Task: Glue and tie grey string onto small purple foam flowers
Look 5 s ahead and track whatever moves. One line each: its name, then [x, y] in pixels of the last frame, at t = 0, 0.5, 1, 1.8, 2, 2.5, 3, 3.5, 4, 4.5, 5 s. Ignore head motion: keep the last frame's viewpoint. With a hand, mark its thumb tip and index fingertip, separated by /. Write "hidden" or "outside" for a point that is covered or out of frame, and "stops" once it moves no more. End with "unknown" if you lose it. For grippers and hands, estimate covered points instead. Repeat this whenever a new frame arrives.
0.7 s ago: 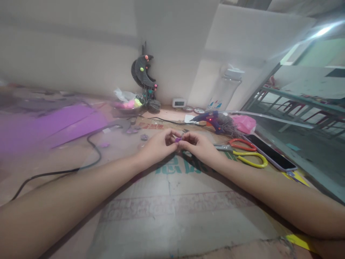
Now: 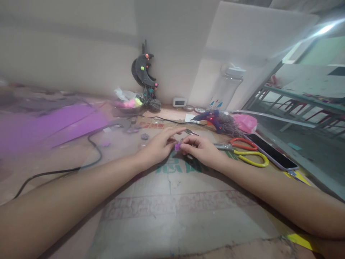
small purple foam flower: [177, 147] [178, 145] [180, 142] [180, 142] [181, 140] [183, 138] [183, 138] [184, 139] [184, 138] [184, 139] [185, 141]
left hand: [175, 143]/[187, 133] [176, 138]/[175, 140] [174, 132]/[175, 134] [172, 126]/[172, 124] [175, 130]/[176, 126] [183, 139]/[184, 135] [183, 140]/[179, 148] [184, 140]/[179, 151] [183, 141]/[181, 149] [184, 141]/[181, 150] [185, 141]/[184, 151]
right hand: [180, 145]/[182, 150] [182, 144]/[183, 148] [183, 141]/[184, 145] [184, 141]/[184, 145] [184, 140]/[184, 144] [186, 137]/[185, 141] [186, 137]/[186, 141] [186, 137]/[186, 142] [187, 136]/[187, 142] [189, 135]/[187, 143] [186, 138]/[186, 142]

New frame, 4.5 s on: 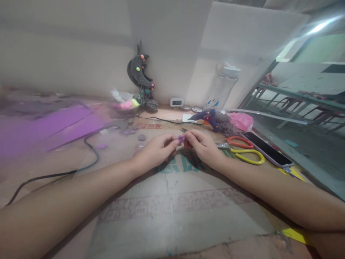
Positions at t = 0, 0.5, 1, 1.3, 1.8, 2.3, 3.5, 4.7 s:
small purple foam flower: [181, 139] [182, 141] [183, 144] [181, 140] [178, 136] [179, 138] [182, 146] [179, 138]
left hand: [180, 141]/[178, 150] [181, 141]/[181, 151] [181, 145]/[179, 150] [181, 142]/[180, 147] [176, 135]/[175, 142] [177, 137]/[175, 145] [180, 144]/[179, 152] [177, 137]/[176, 145]
right hand: [185, 135]/[184, 143] [183, 138]/[183, 142] [183, 137]/[183, 143] [182, 138]/[182, 142] [177, 146]/[175, 134] [184, 136]/[183, 136] [187, 139]/[184, 140] [181, 139]/[181, 143]

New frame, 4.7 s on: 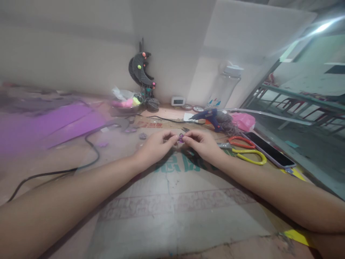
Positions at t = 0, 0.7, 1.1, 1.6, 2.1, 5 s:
grey string strand: hidden hidden hidden [183, 137] [185, 137] [195, 128]

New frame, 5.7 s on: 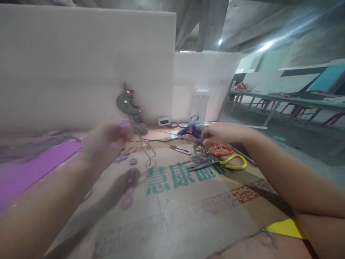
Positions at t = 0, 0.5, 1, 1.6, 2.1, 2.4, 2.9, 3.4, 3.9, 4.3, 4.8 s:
small purple foam flower: [125, 126] [136, 136] [147, 145] [162, 153] [169, 163] stops
grey string strand: [149, 153] [150, 155] [152, 159] [167, 173] [168, 177] stops

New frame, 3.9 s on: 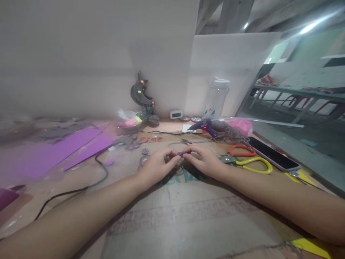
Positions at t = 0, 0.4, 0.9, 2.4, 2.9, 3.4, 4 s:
small purple foam flower: [181, 155] [181, 154] [181, 156] [174, 147] [173, 144] [174, 146] [177, 149]
grey string strand: [180, 168] [180, 168] [180, 170] [180, 162] stops
pink thread snips: [189, 142] [189, 142] [189, 142] [190, 145] [194, 134] [185, 153] [187, 149]
left hand: [180, 157]/[179, 160] [178, 156]/[181, 153] [179, 159]/[181, 157] [172, 147]/[172, 152] [171, 145]/[171, 150] [172, 146]/[172, 150] [175, 150]/[175, 155]
right hand: [184, 155]/[182, 157] [184, 155]/[184, 159] [185, 156]/[183, 160] [196, 149]/[191, 145] [196, 140]/[190, 136] [187, 156]/[182, 151] [189, 152]/[182, 146]

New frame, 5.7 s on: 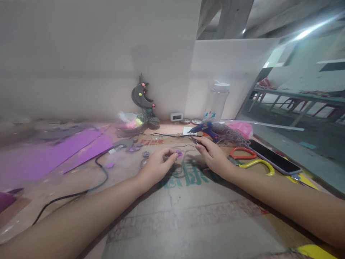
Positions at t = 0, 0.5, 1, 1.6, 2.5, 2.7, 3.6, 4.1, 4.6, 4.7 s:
small purple foam flower: [179, 153] [181, 153] [183, 155] [183, 158] [183, 158] [183, 159] [173, 148] [172, 140] [178, 152] [181, 158]
grey string strand: [182, 165] [181, 166] [181, 169] [181, 172] [180, 171] [180, 174] [183, 155] [188, 138] [190, 149] [189, 156]
pink thread snips: [196, 142] [186, 148] stops
left hand: [177, 154]/[177, 158] [178, 155]/[180, 159] [181, 159]/[181, 154] [183, 162]/[185, 157] [181, 156]/[184, 158] [181, 157]/[182, 160] [172, 145]/[174, 152] [172, 138]/[170, 148] [176, 148]/[176, 155] [179, 154]/[178, 161]
right hand: [195, 145]/[189, 139] [188, 153]/[184, 154] [185, 155]/[186, 160] [184, 158]/[185, 162] [186, 156]/[186, 160] [185, 157]/[186, 161] [195, 146]/[194, 149] [219, 120]/[214, 123] [209, 131]/[208, 132] [197, 149]/[196, 152]

